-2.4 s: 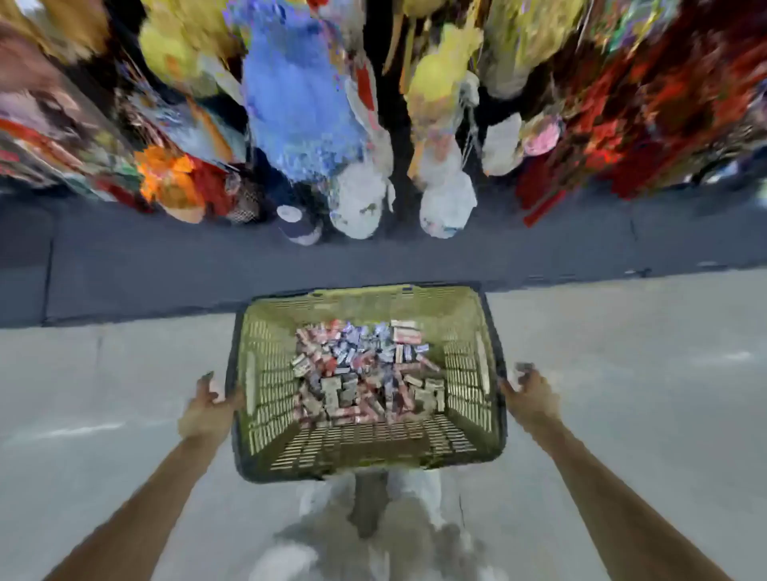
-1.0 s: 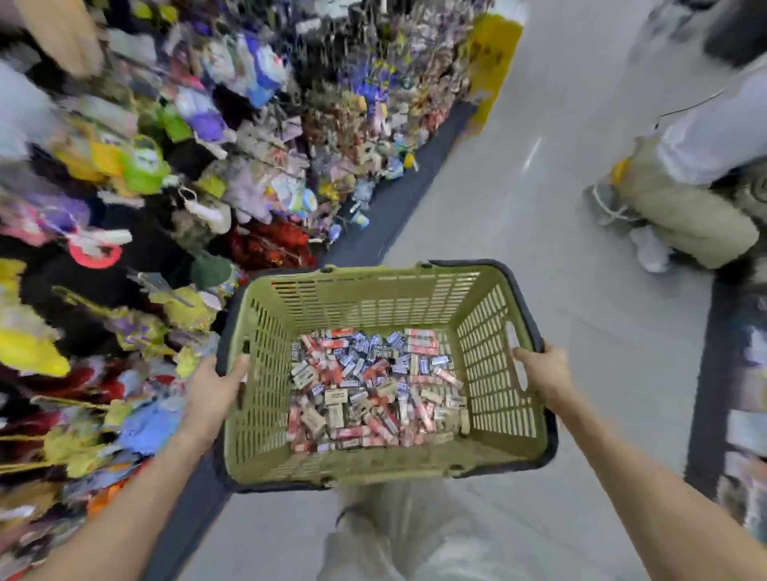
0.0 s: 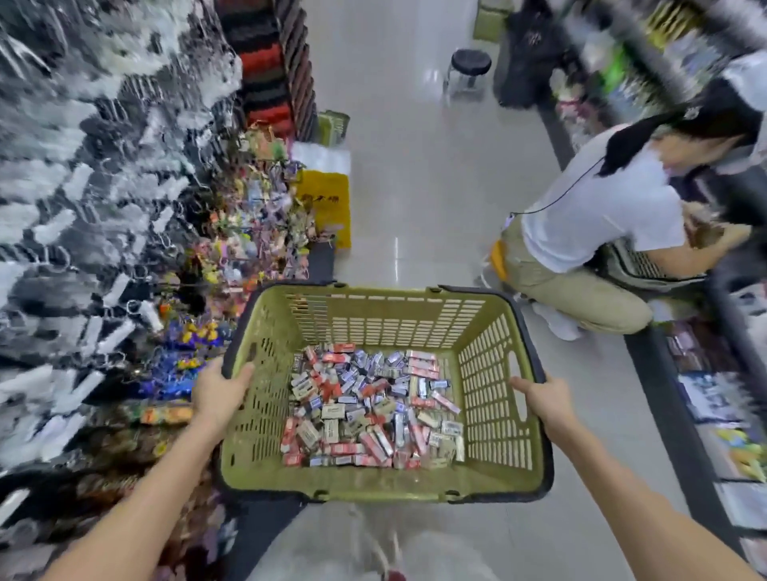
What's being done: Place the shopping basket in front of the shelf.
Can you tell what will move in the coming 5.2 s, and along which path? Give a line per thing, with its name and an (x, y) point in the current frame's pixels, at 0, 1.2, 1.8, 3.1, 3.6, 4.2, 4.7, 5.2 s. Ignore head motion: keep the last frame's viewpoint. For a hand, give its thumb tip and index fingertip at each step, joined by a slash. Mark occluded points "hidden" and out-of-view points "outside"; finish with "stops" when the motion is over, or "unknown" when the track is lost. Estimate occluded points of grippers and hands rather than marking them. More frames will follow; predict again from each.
green shopping basket: (383, 393) (441, 76) (485, 16) outside outside outside (536, 27) (529, 40)
left hand: (252, 364)/(243, 370) (381, 45)/(371, 52) outside outside outside outside (535, 10)/(532, 11) (543, 24)/(552, 18)
right hand: (509, 379)/(518, 378) (510, 78)/(511, 78) (542, 15)/(544, 21) outside outside outside (547, 39)/(549, 40) (559, 50)/(560, 54)

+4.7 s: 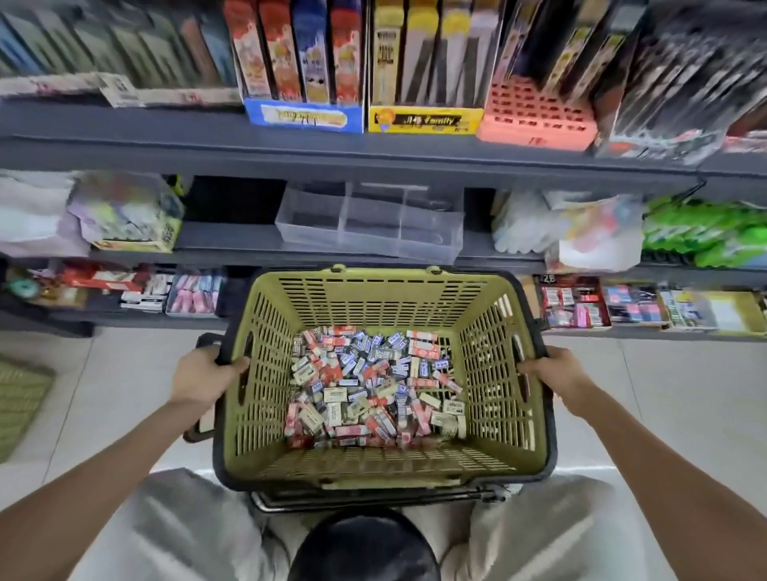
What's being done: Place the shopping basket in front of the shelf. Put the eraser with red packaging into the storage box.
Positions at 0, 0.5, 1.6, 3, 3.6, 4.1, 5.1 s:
left hand: (248, 355)/(238, 365) (272, 313)/(260, 278) (280, 321)/(272, 275) (376, 345)/(382, 351) (371, 346)/(373, 357) (389, 357)/(382, 346) (385, 359)/(376, 340)
right hand: (516, 370)/(518, 362) (489, 313)/(500, 312) (433, 349)/(436, 332) (443, 376)/(443, 372) (418, 378)/(420, 379) (374, 378)/(369, 367) (414, 415)/(412, 396)

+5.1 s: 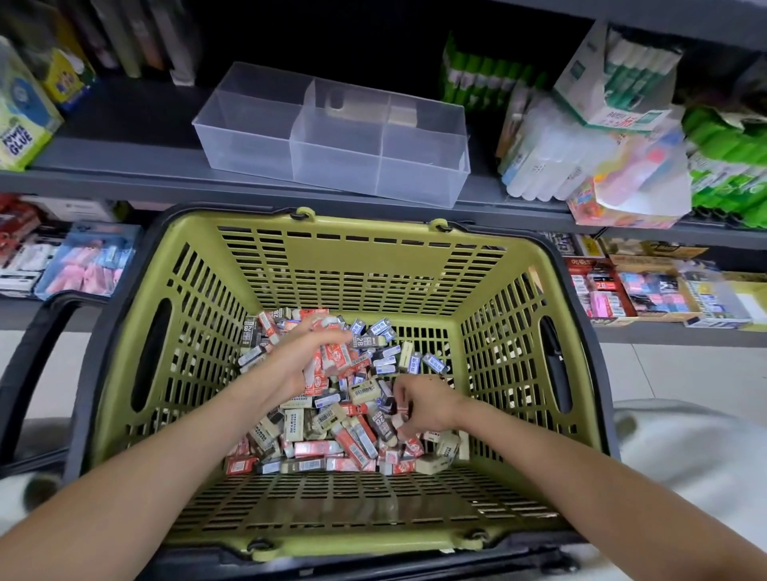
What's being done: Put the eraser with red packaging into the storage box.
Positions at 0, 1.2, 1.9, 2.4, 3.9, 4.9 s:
clear divided storage box: (336, 137) (345, 135) (372, 147) stops
handful of red erasers: (326, 362) (161, 109) (202, 140) (200, 128) (246, 145) (256, 152)
red-sleeved eraser: (407, 441) (342, 149) (365, 117) (355, 178) (334, 137) (334, 137)
red-sleeved eraser: hidden hidden hidden hidden (368, 130) (356, 144)
left hand: (358, 340)/(345, 321) (191, 98)/(164, 70) (226, 120)/(227, 107) (222, 109)/(208, 81) (259, 102)/(259, 95) (270, 78)/(266, 95)
right hand: (402, 434)/(399, 405) (339, 125)/(345, 116) (361, 100)/(371, 86) (352, 152)/(359, 157) (362, 119)/(381, 128) (242, 113)/(265, 127)

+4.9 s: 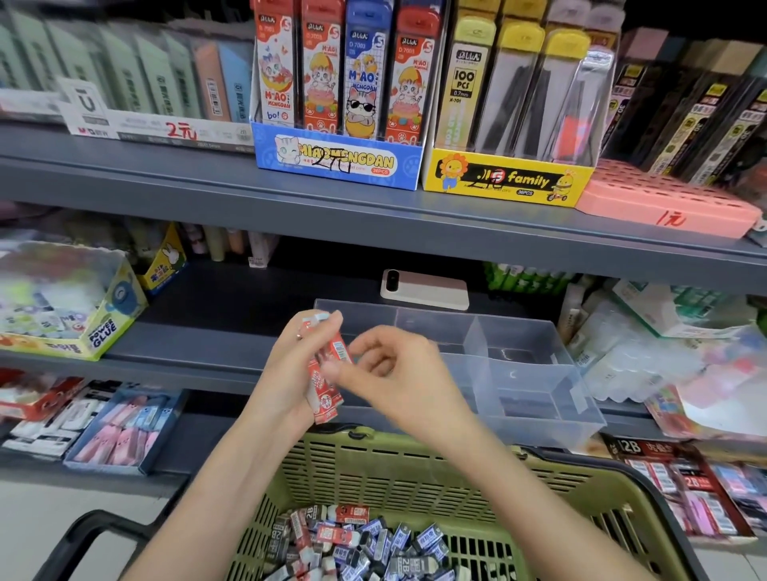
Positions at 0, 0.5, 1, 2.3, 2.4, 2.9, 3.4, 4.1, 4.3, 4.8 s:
handful of red erasers: (324, 381) (333, 385) (332, 392) (338, 390) (336, 392) (334, 391) (340, 386) (347, 406) (344, 407) (354, 395)
red-sleeved eraser: (338, 353) (442, 329) (424, 353) stops
red-sleeved eraser: hidden hidden hidden (467, 330) (459, 331) (441, 362) stops
red-sleeved eraser: hidden hidden hidden hidden hidden hidden hidden (464, 322) (450, 345) (447, 358)
left hand: (347, 314)/(340, 323) (350, 326)/(353, 328) (351, 332)/(353, 330) (325, 313)/(361, 326) (324, 313)/(359, 326) (322, 315)/(358, 327) (344, 320)/(359, 323) (355, 337)/(370, 319) (352, 338)/(370, 330) (352, 326)/(374, 325)
right hand: (319, 362)/(337, 367) (444, 322)/(463, 335) (429, 331)/(441, 347) (460, 317)/(471, 309) (451, 314)/(470, 308) (438, 337)/(447, 339) (446, 325)/(446, 337) (465, 320)/(475, 325) (445, 333)/(464, 333) (455, 326)/(460, 344)

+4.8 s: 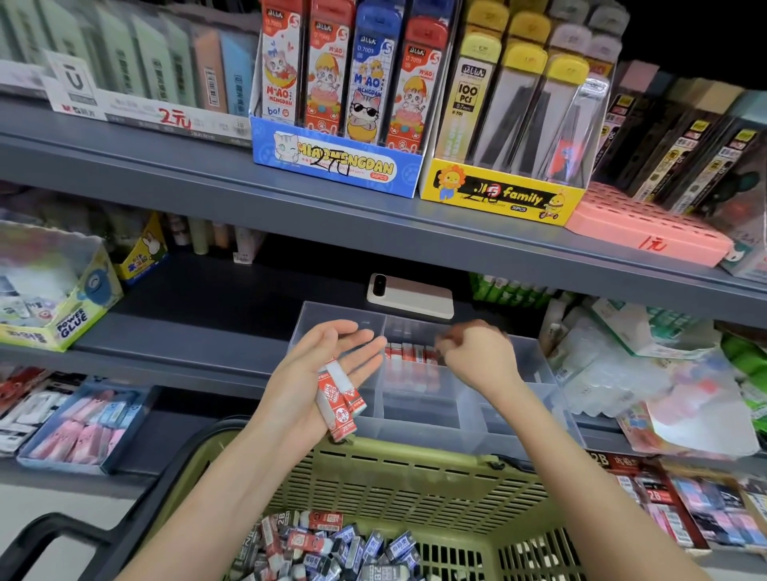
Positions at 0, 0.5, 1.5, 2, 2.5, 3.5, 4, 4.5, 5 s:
red-sleeved eraser: hidden (359, 383) (447, 363) hidden hidden hidden hidden hidden hidden
red-sleeved eraser: hidden (342, 353) (381, 376) (413, 370) (473, 342) (441, 358) (439, 360) (447, 361) (449, 370)
left hand: (340, 330)/(362, 329) (339, 306)/(372, 320) (394, 341)/(380, 335) (417, 339)/(411, 336) (432, 358)/(427, 348) (434, 383)/(440, 365) (431, 381)/(443, 365) (444, 384)/(451, 364) (430, 358)/(420, 351)
right hand: (441, 334)/(445, 353) (368, 399)/(362, 378) (445, 366)/(462, 364) (432, 340)/(430, 332) (477, 335)/(486, 315) (434, 345)/(435, 332) (444, 344)/(439, 348) (461, 353)/(459, 352) (478, 386)/(473, 378)

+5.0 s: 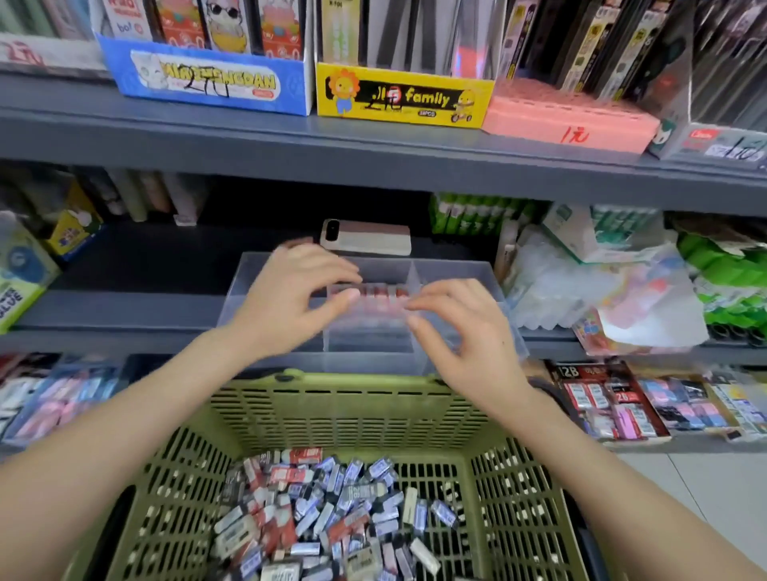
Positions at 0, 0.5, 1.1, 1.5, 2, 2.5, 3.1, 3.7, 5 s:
handful of red erasers: hidden hidden hidden hidden (233, 474) (241, 482) (201, 481) (199, 475) (155, 464)
red-sleeved eraser: hidden (291, 472) (291, 472) (291, 472) (291, 472) (290, 466) (289, 458) (223, 467) (187, 445)
left hand: (360, 289)/(358, 285) (264, 458)/(279, 436) (223, 423)/(237, 410) (234, 440)/(252, 424) (234, 440)/(253, 451) (264, 439)/(260, 463) (230, 428)/(232, 452) (234, 437)/(227, 440) (192, 416)/(196, 405)
right hand: (410, 309)/(409, 304) (301, 512)/(311, 474) (252, 540)/(274, 492) (299, 530)/(292, 516) (263, 544)/(282, 514) (249, 490)/(248, 508) (280, 473)/(289, 479) (264, 530)/(246, 488) (249, 490)/(270, 469)

